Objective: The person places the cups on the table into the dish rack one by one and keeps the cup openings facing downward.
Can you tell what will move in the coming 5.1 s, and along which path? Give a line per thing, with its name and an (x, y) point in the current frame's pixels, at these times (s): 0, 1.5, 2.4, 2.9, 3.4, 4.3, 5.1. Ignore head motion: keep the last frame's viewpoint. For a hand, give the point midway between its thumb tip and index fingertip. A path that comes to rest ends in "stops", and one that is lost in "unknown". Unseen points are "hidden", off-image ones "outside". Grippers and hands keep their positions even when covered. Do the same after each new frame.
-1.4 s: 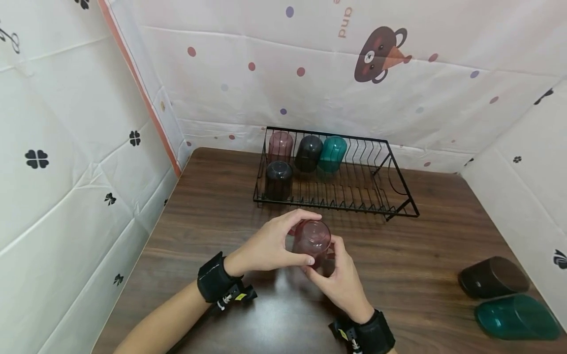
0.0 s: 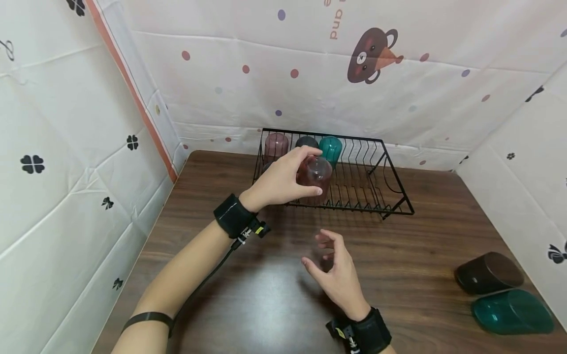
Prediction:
smoky dark brown cup: (489, 273) (489, 273) (489, 273) (489, 273) (489, 273) (472, 270) (457, 259)
left hand: (323, 171) (319, 178) (321, 176) (328, 189) (339, 230) (342, 290) (344, 278)
right hand: (313, 248) (312, 248) (312, 250) (360, 251) (482, 256) (492, 271) (474, 264)

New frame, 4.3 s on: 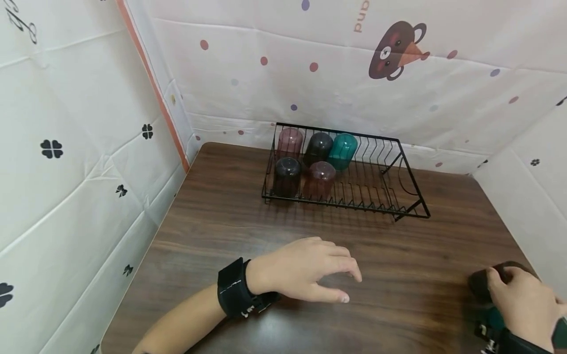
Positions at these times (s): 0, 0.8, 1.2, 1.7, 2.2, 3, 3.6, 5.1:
smoky dark brown cup: (496, 280) (482, 270) (467, 267) (431, 264) (390, 258) (366, 250) (353, 245) (365, 244)
left hand: (357, 294) (358, 281) (371, 261) (391, 253) (385, 258) (360, 253) (347, 245) (369, 244)
right hand: (510, 280) (492, 273) (470, 270) (431, 267) (389, 265) (374, 259) (368, 249) (356, 253)

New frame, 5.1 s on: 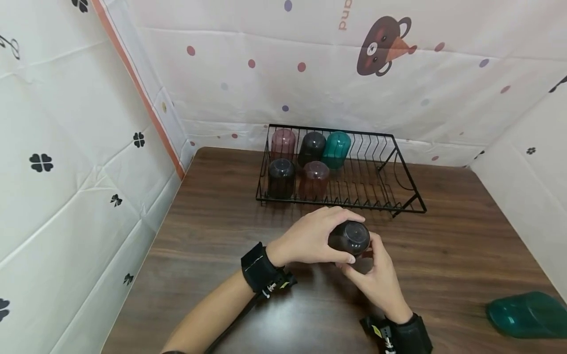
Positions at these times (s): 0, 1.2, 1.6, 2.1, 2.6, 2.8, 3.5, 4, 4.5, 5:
smoky dark brown cup: (350, 242) (360, 229) (364, 215) (379, 183) (374, 166) (374, 161) (371, 160) (371, 158) hidden hidden
left hand: (362, 241) (373, 226) (378, 209) (396, 174) (389, 157) (386, 152) (380, 153) (378, 149) (378, 141) (387, 140)
right hand: (351, 251) (364, 248) (393, 233) (410, 228) (404, 224) (403, 224) (432, 236) (554, 314) (552, 325) (539, 314)

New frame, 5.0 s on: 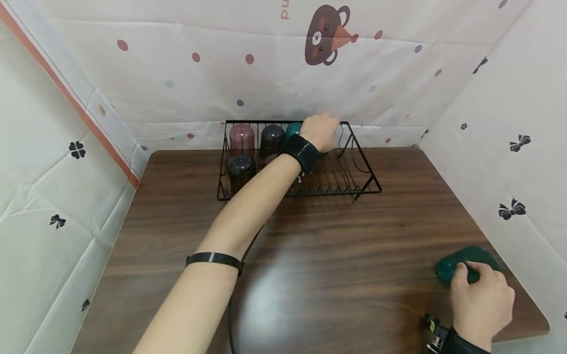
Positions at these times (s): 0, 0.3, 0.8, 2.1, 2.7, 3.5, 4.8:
translucent teal cup: (466, 266) (455, 258) (433, 241) (335, 230) (305, 233) (304, 238) (295, 239)
left hand: (341, 128) (354, 141) (376, 225) (319, 236) (313, 240) (309, 245) (296, 243)
right hand: (479, 270) (467, 262) (444, 245) (346, 242) (312, 248) (309, 237) (312, 238)

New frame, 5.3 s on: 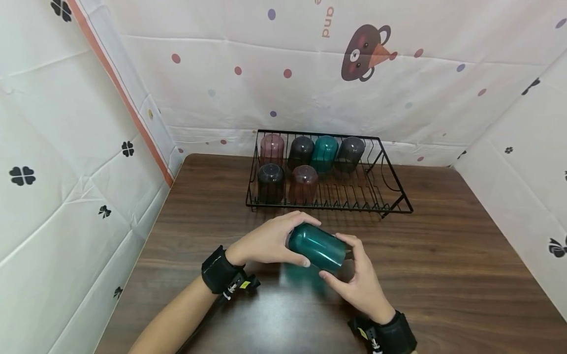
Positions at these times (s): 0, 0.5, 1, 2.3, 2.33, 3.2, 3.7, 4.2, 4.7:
translucent teal cup: (318, 248) (320, 246) (322, 245) (325, 240) (325, 240) (325, 231) (330, 207) (345, 172) (346, 173)
left hand: (317, 246) (325, 240) (327, 241) (328, 240) (328, 241) (330, 227) (337, 203) (353, 167) (352, 167)
right hand: (332, 256) (329, 257) (325, 257) (332, 244) (332, 244) (371, 220) stops

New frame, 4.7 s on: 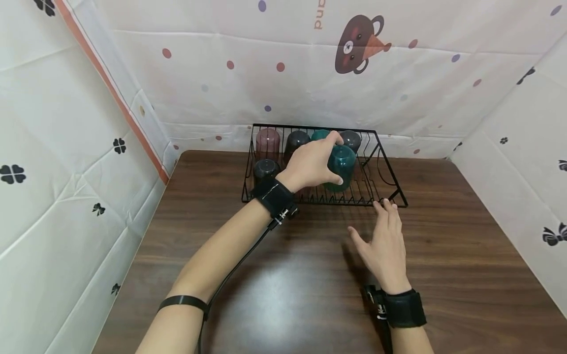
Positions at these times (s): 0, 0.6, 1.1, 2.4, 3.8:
translucent teal cup: (340, 167) (339, 168) (338, 171) (334, 178) (333, 178)
left hand: (346, 161) (346, 163) (345, 167) (339, 174) (338, 174)

